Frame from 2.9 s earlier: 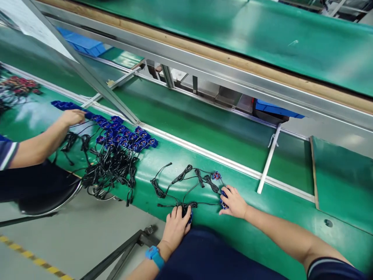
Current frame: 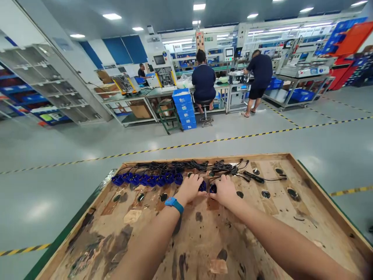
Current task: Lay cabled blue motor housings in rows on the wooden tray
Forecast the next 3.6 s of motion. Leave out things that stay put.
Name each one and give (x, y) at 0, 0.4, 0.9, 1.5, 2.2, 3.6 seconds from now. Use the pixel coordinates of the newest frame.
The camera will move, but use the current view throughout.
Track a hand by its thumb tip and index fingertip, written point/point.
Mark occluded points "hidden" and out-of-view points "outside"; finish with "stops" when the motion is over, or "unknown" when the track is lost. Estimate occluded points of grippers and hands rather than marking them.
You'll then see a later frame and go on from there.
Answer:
blue motor housing with black cable: (202, 187) (197, 180) (204, 182) (204, 183) (203, 183) (199, 180)
blue motor housing with black cable: (213, 188) (205, 180) (213, 179) (213, 179) (215, 182) (207, 179)
left hand: (204, 193)/(201, 183) (197, 186)/(197, 177) (196, 187)/(198, 176) (213, 183)/(216, 171) (193, 185)/(200, 174) (197, 185)/(197, 172)
right hand: (207, 193)/(216, 186) (197, 186)/(206, 178) (243, 175)/(241, 171) (233, 165)/(228, 162) (212, 193)/(215, 173) (207, 184)/(210, 171)

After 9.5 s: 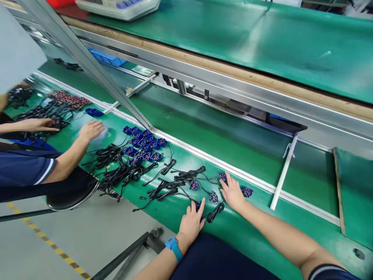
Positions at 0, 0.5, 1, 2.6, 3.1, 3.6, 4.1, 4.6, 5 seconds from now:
blue motor housing with black cable: (199, 206) (194, 211) (194, 212) outside hidden hidden hidden hidden hidden
blue motor housing with black cable: (194, 185) (194, 185) (197, 191) (182, 203) outside hidden hidden hidden hidden
left hand: (201, 218)/(204, 199) (186, 216)/(185, 198) (195, 221)/(196, 204) outside unknown
right hand: (223, 190)/(220, 182) (206, 186)/(197, 178) (204, 197)/(198, 191) (179, 208)/(178, 192) unknown

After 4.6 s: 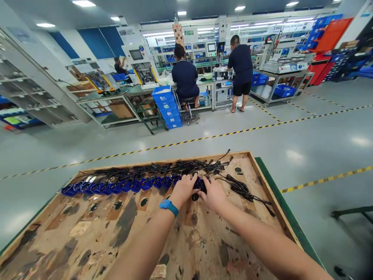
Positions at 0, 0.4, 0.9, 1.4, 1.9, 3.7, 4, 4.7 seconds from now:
blue motor housing with black cable: (196, 184) (204, 185) (186, 186) (195, 182) (195, 181) (199, 202) hidden hidden
blue motor housing with black cable: (203, 185) (210, 194) (215, 186) (205, 182) (203, 180) (217, 178) (217, 178) hidden
left hand: (196, 189)/(196, 174) (203, 197)/(204, 176) (216, 193)/(211, 176) (182, 186)/(191, 175) (194, 188)/(196, 170) outside unknown
right hand: (202, 191)/(205, 177) (239, 191)/(237, 183) (235, 163)/(231, 160) (204, 192)/(209, 174) (210, 181)/(209, 171) unknown

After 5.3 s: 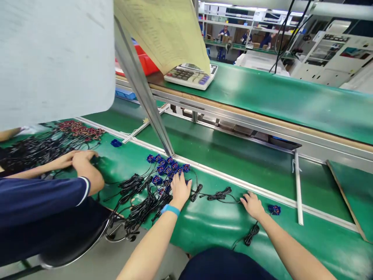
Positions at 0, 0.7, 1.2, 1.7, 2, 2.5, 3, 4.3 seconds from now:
blue motor housing with black cable: hidden (212, 188) (212, 186) (215, 187) (217, 188) (220, 189) stops
blue motor housing with black cable: hidden (202, 190) (202, 192) (200, 200) (199, 200) (189, 207) (235, 227) (227, 213)
left hand: (190, 180)/(182, 173) (215, 208)/(211, 192) (204, 200)/(196, 189) (204, 203)/(197, 196) (202, 203)/(197, 197) (196, 206)/(190, 200) (234, 235)/(230, 226) (180, 205)/(179, 199)
right hand: (242, 198)/(243, 196) (230, 197)/(221, 187) (213, 191)/(212, 191) (217, 188)/(210, 187) (210, 188)/(206, 187) (224, 194)/(219, 185) (237, 216)/(231, 223) (198, 212)/(195, 209)

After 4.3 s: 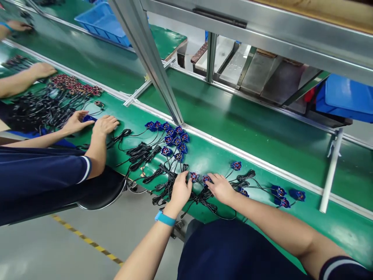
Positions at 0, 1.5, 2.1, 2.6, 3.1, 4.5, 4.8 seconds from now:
blue motor housing with black cable: (206, 180) (207, 180) (218, 193) (247, 187) (321, 185) hidden hidden
blue motor housing with black cable: (193, 177) (199, 177) (205, 178) (205, 178) (208, 176) hidden hidden
left hand: (190, 178)/(189, 172) (197, 184)/(200, 176) (209, 201)/(207, 181) (167, 156)/(169, 149) (205, 180)/(209, 171) unknown
right hand: (209, 187)/(206, 183) (205, 194)/(207, 187) (215, 202)/(217, 189) (244, 193)/(243, 181) (303, 191)/(297, 179) unknown

